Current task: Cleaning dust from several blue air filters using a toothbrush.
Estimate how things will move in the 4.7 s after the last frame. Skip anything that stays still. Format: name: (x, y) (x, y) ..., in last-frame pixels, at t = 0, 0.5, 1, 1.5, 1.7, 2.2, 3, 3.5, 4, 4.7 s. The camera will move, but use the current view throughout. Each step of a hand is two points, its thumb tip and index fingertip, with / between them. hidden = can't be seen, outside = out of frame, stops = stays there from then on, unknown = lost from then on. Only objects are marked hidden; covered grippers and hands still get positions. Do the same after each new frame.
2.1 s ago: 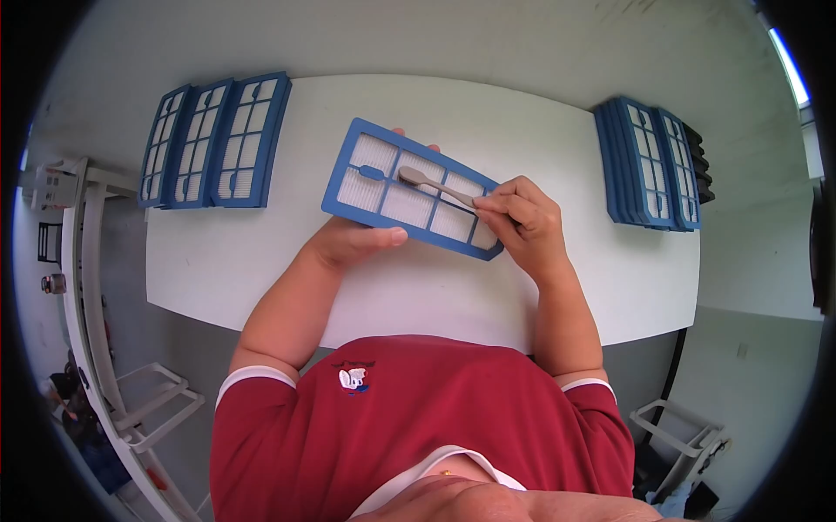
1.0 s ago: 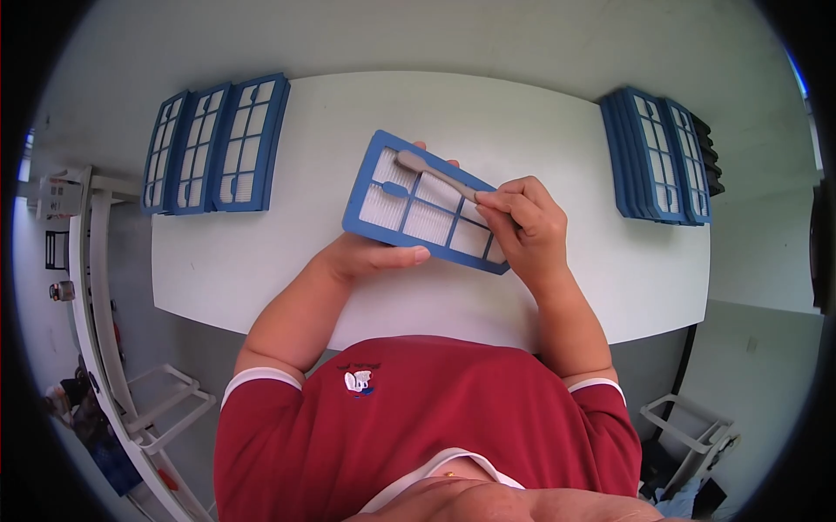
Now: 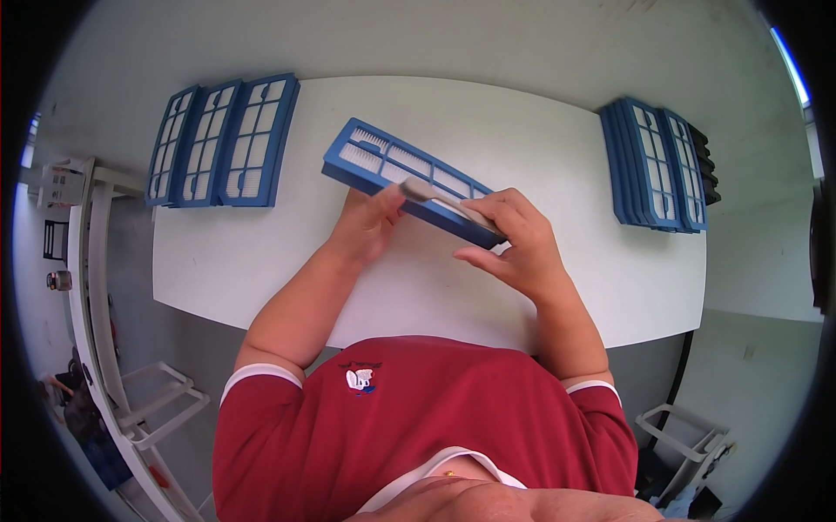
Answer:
blue-framed air filter: (415, 183) (413, 179) (419, 198) (420, 203) (423, 206) (430, 215) (414, 195) (414, 198) (406, 188) (404, 189)
gray toothbrush: (453, 205) (502, 167) (476, 160) (413, 199) (421, 192) (457, 168) (429, 199) (452, 176) (422, 216) (447, 185)
left hand: (401, 190)/(405, 159) (314, 170)/(401, 134) (385, 206)/(435, 155) (407, 239)/(437, 149) (407, 247)/(438, 145) (406, 252)/(439, 160) (401, 230)/(419, 133) (404, 238)/(420, 134) (392, 226)/(403, 129) (379, 223)/(400, 125)
right hand: (464, 242)/(468, 206) (496, 206)/(482, 193) (494, 201)/(482, 169) (456, 228)/(431, 209) (464, 221)/(442, 202) (488, 201)/(475, 178) (467, 225)/(454, 208) (484, 212)/(473, 191) (462, 240)/(445, 226) (480, 209)/(469, 195)

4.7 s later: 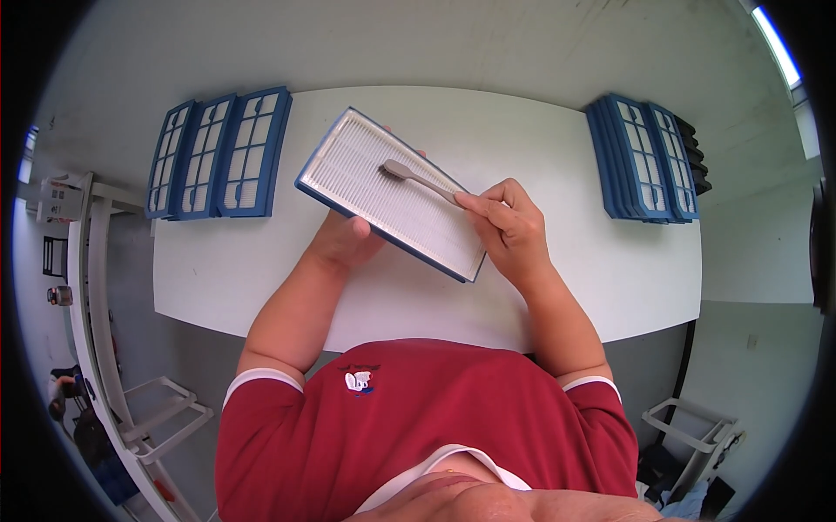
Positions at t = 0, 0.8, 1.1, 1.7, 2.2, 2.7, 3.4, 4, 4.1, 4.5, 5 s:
blue-framed air filter: (395, 193) (379, 175) (373, 171) (374, 173) (360, 165) (371, 176) (348, 161) (350, 169) (350, 169) (349, 171) (334, 158)
gray toothbrush: (436, 188) (428, 204) (422, 212) (439, 190) (429, 213) (458, 176) (437, 213) (452, 190) stops
left hand: (371, 226)/(389, 133) (355, 213)/(368, 129) (347, 208)/(356, 129) (349, 211)/(352, 120) (331, 202)/(343, 126) (335, 216)/(345, 124) (310, 193)/(332, 129) (312, 205)/(326, 113) (310, 204)/(326, 114) (311, 206)/(326, 113) (289, 195)/(310, 119)
right hand: (469, 210)/(457, 197) (464, 226)/(449, 213) (459, 233)/(443, 219) (469, 212)/(461, 199) (460, 230)/(455, 219) (481, 197)/(486, 194) (467, 224)/(472, 222) (479, 204)/(482, 201) (479, 204)/(483, 202) (480, 203)/(485, 201) (478, 210)/(483, 209)

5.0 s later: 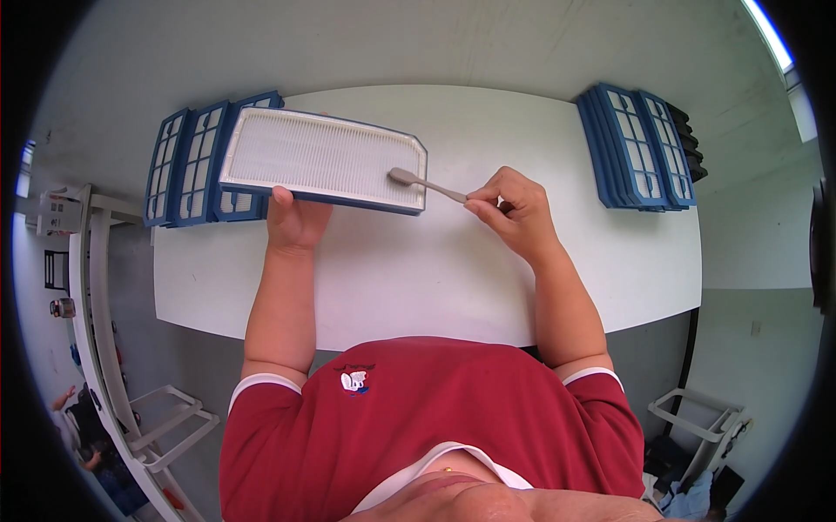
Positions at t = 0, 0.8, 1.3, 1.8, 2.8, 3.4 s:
blue-framed air filter: (325, 159) (331, 168) (329, 165) (394, 197) (206, 156) (204, 161)
gray toothbrush: (444, 191) (465, 171) (458, 194) (459, 172) (477, 156) (474, 159)
left hand: (281, 196)/(300, 122) (284, 204)/(303, 114) (272, 179)/(315, 137) (388, 177)/(411, 161) (219, 152)/(195, 127) (194, 137)/(172, 127)
right hand: (470, 205)/(475, 203) (486, 186)/(489, 186) (476, 203)/(471, 193) (451, 200)/(438, 188) (466, 182)/(453, 176) (465, 183)/(450, 178)

